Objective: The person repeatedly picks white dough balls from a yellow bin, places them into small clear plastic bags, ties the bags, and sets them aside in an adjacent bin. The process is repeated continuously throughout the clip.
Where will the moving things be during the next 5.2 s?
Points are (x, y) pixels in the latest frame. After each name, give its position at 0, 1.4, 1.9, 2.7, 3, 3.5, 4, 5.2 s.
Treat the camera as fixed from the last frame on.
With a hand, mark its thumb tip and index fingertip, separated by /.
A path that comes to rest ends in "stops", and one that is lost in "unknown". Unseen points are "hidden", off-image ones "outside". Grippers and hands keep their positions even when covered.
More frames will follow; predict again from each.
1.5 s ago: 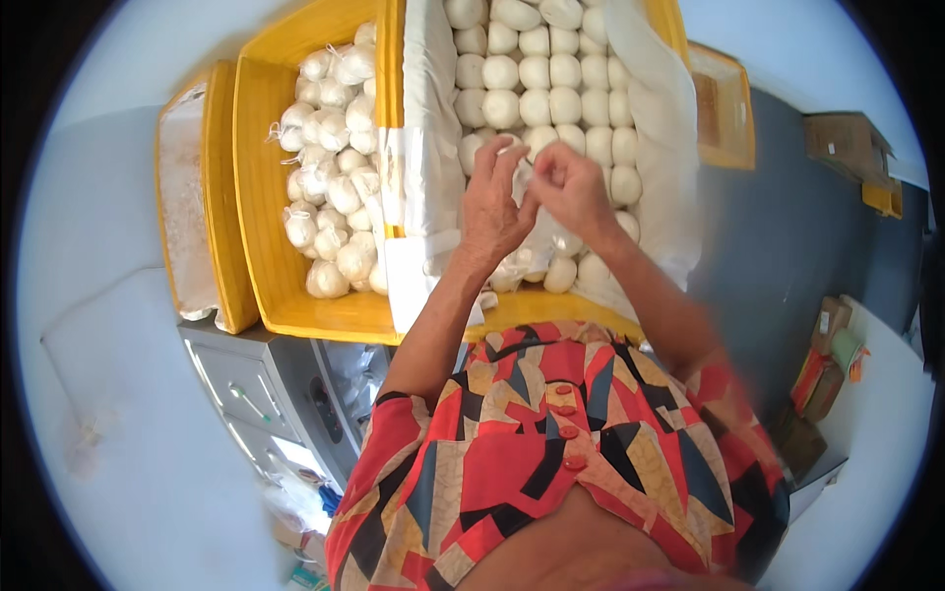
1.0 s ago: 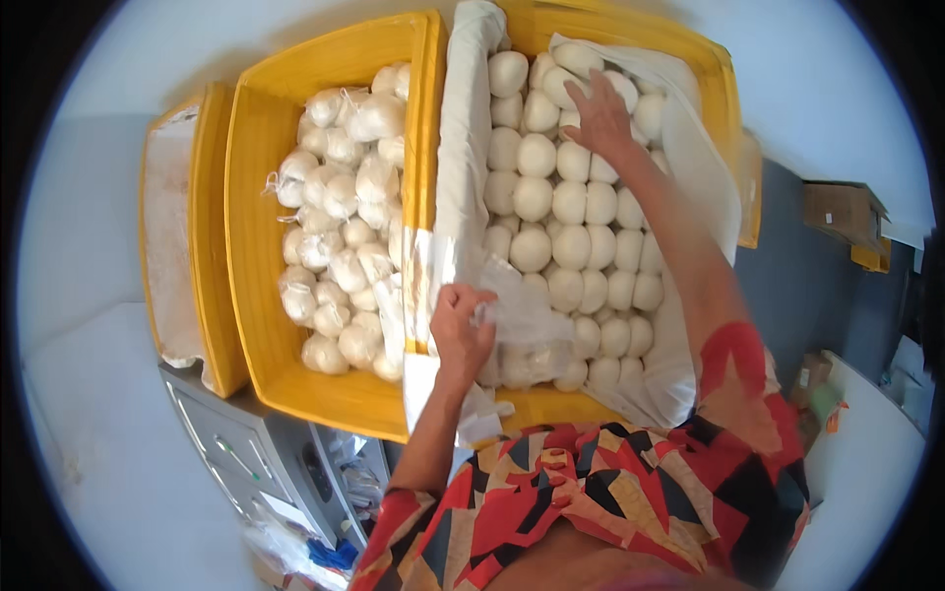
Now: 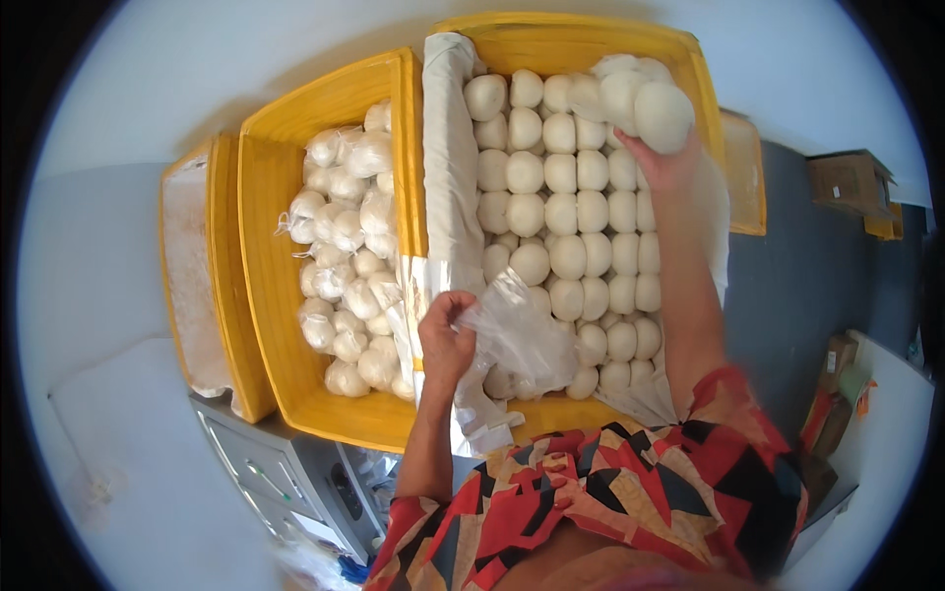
clear plastic bag: (520, 334) (507, 230) (518, 233) (518, 277) (516, 291) (526, 302) (521, 310) (397, 297)
bunch of white dough balls: (641, 103) (526, 292) (534, 283) (523, 275) (516, 292) (526, 309) (521, 317) (407, 298)
left hand: (467, 317)/(468, 300) (473, 285)/(460, 275) (485, 285)/(485, 279) (479, 285)/(484, 277) (470, 282)/(466, 269) (495, 297)/(494, 268) (493, 303)/(494, 282) (331, 305)/(321, 298)
right hand: (689, 117)/(661, 94) (533, 297)/(533, 252) (538, 291)/(543, 247) (533, 281)/(541, 255) (568, 295)/(572, 295) (520, 276)/(525, 256) (533, 295)/(526, 274) (457, 263)/(455, 256)

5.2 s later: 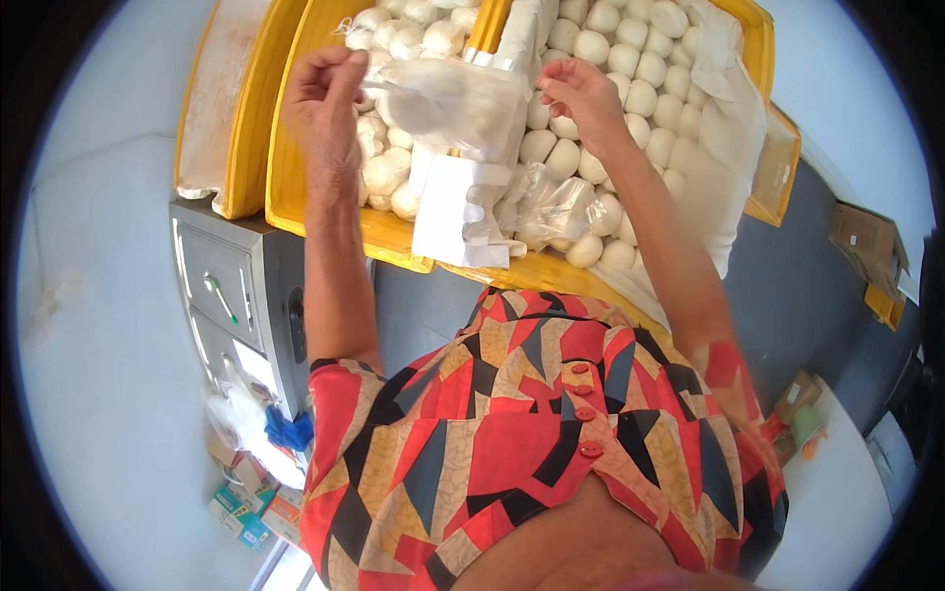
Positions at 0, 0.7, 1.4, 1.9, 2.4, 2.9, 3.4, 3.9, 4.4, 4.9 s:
clear plastic bag: (447, 103) (356, 161) stops
bunch of white dough balls: (461, 106) (356, 161) stops
clear plastic bag: hidden (521, 42) (540, 82) (528, 106) (595, 129) (569, 153) (559, 133) (616, 156) (613, 161) (657, 137)
clear plastic bag: hidden hidden hidden hidden hidden (656, 175) (651, 288) stops
left hand: (365, 57)/(356, 48) (462, 130)/(452, 118) (529, 87)/(537, 83) (495, 106)/(490, 91) (569, 137)/(562, 136) (497, 126)/(498, 129) (524, 128)/(523, 131) (545, 134)/(534, 128) (579, 157)/(578, 145) (559, 153)/(560, 152)
right hand: (541, 89)/(541, 84) (541, 73)/(535, 69) (600, 94)/(597, 96) (604, 137)/(578, 117) (580, 154)/(589, 153) (677, 157)/(680, 156) (623, 161)/(629, 136) (630, 125)/(638, 123) (644, 138)/(640, 139) (698, 113)/(713, 100)

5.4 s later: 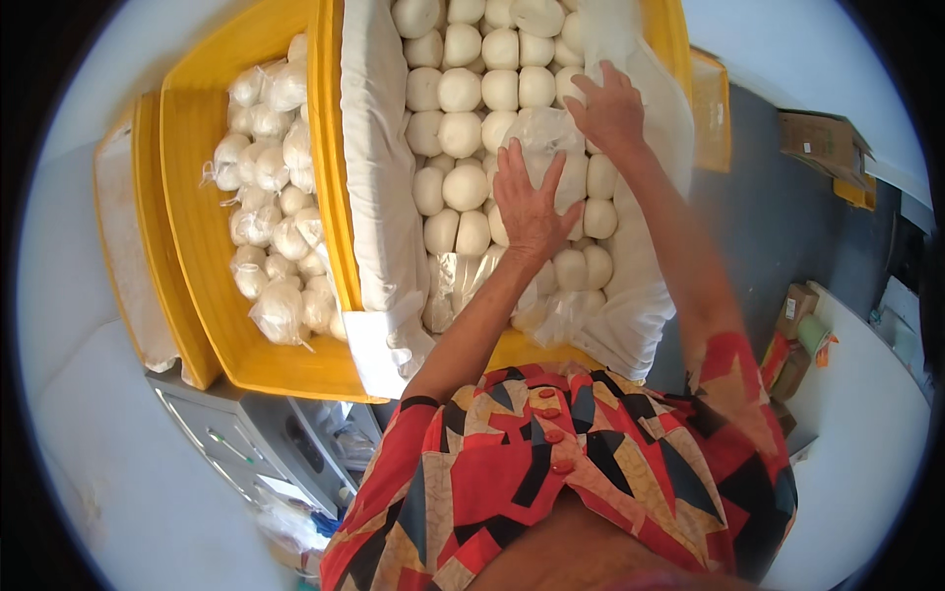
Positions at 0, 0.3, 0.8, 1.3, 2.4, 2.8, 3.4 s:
clear plastic bag: (545, 154) (523, 163) (494, 179) (490, 202) (479, 214) (480, 202) (423, 154)
bunch of white dough balls: (537, 15) (537, 15) (537, 15) outside outside outside (443, 232)
white cloth liner: (661, 118) (649, 125) (655, 123) (681, 86) stops
left hand: (564, 198)/(539, 160) (500, 190)/(496, 184) (477, 204)/(469, 204) (471, 234)/(467, 226) (461, 261)/(466, 246) (403, 235)/(397, 221) (366, 208)/(360, 198)
right hand: (575, 90)/(584, 81) (615, 49)/(609, 42) (625, 16)/outside (506, 24)/outside outside outside (484, 189)/(434, 176)

